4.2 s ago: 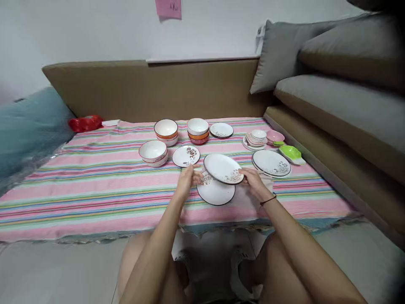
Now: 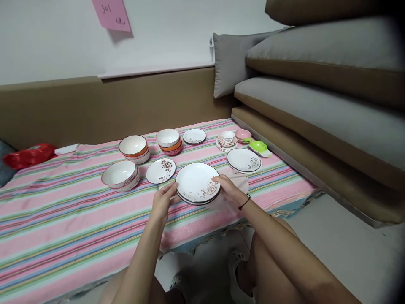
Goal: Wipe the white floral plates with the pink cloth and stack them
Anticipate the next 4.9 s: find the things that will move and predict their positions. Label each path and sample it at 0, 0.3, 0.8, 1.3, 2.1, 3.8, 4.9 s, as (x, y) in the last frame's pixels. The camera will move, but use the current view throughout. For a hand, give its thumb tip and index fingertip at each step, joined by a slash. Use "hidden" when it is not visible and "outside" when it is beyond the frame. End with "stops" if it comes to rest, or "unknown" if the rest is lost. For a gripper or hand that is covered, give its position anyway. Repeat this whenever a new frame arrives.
white plate with small pale floral pattern: (197, 182) (232, 153) (251, 158) (249, 159) (247, 160) hidden (241, 161)
white dark-rimmed floral plate: (198, 202) (229, 169) (248, 168) (247, 169) hidden hidden hidden
pink cloth: (235, 182) (235, 182) (235, 182) (235, 182) (235, 182) (235, 182) (218, 184)
left hand: (179, 184)/(178, 182) (174, 186)/(176, 185) (175, 189)/(178, 190) (184, 190)/(183, 194) (189, 202)/(190, 204) (181, 203)/(182, 205) (180, 190)/(183, 185)
right hand: (211, 180)/(208, 176) (241, 161)/(240, 157) (258, 164)/(259, 163) (256, 166)/(258, 164) (256, 167)/(258, 167) unknown

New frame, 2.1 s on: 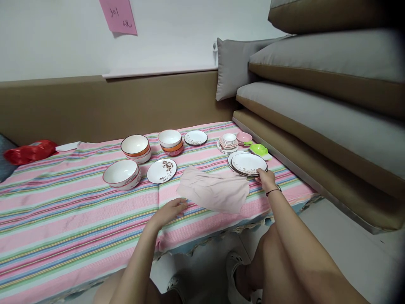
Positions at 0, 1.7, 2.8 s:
left hand: (190, 203)/(190, 205) (182, 203)/(183, 205) (181, 190)/(184, 185)

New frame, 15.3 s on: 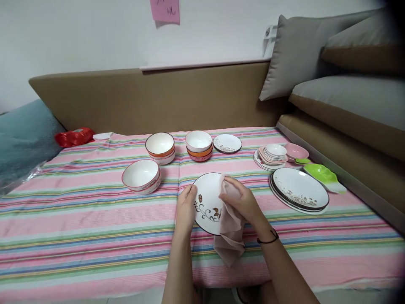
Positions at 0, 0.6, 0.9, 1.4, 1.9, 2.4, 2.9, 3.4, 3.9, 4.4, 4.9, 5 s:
white plate with large brown flower: (213, 203) (215, 218) (212, 217) (214, 218) (212, 221) (214, 222) (214, 211) (218, 214) (211, 207) (215, 217) (214, 218) (215, 228)
pink cloth: (230, 221) (231, 222) (228, 225) (225, 227) (224, 220) (228, 223) (222, 203) (235, 236) (234, 230) (235, 228) (225, 210) (218, 208)
left hand: (199, 186)/(199, 191) (208, 192)/(203, 203) (205, 192)/(201, 201) (208, 192)/(202, 202) (208, 192)/(205, 203) (211, 194)/(213, 199) (201, 182)/(203, 193) (210, 187)/(207, 201) (197, 182)/(196, 197) (206, 188)/(205, 201) (205, 188)/(203, 202) (210, 192)/(208, 206)
right hand: (221, 194)/(223, 178) (232, 189)/(238, 203) (223, 193)/(217, 181) (221, 192)/(214, 188) (220, 195)/(214, 186) (225, 191)/(225, 198) (210, 204)/(204, 190) (218, 189)/(218, 180) (229, 183)/(233, 196) (224, 188)/(216, 188) (219, 194)/(214, 189) (217, 198)/(213, 195)

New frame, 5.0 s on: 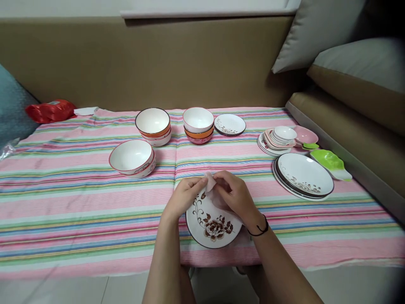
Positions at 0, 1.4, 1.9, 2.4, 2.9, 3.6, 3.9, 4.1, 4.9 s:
white plate with large brown flower: (213, 216) (204, 212) (197, 188) (206, 202) (211, 173) (213, 186) (207, 173) (212, 174) (213, 185)
pink cloth: (217, 194) (228, 209) (225, 210) (227, 209) (228, 201) (229, 206) (221, 211) (227, 209) (227, 208)
left hand: (209, 178)/(206, 192) (204, 180)/(199, 186) (179, 172)/(180, 171) (193, 174)/(198, 181) (190, 165)/(199, 175) (194, 167)/(199, 177) (181, 167)/(190, 168) (188, 164)/(197, 172) (194, 165)/(200, 174)
right hand: (216, 183)/(212, 180) (216, 178)/(224, 191) (218, 175)/(217, 179) (219, 175)/(220, 181) (234, 168)/(237, 153) (234, 168)/(229, 163) (230, 173)/(232, 162) (233, 169)/(231, 166) (226, 171)/(227, 171)

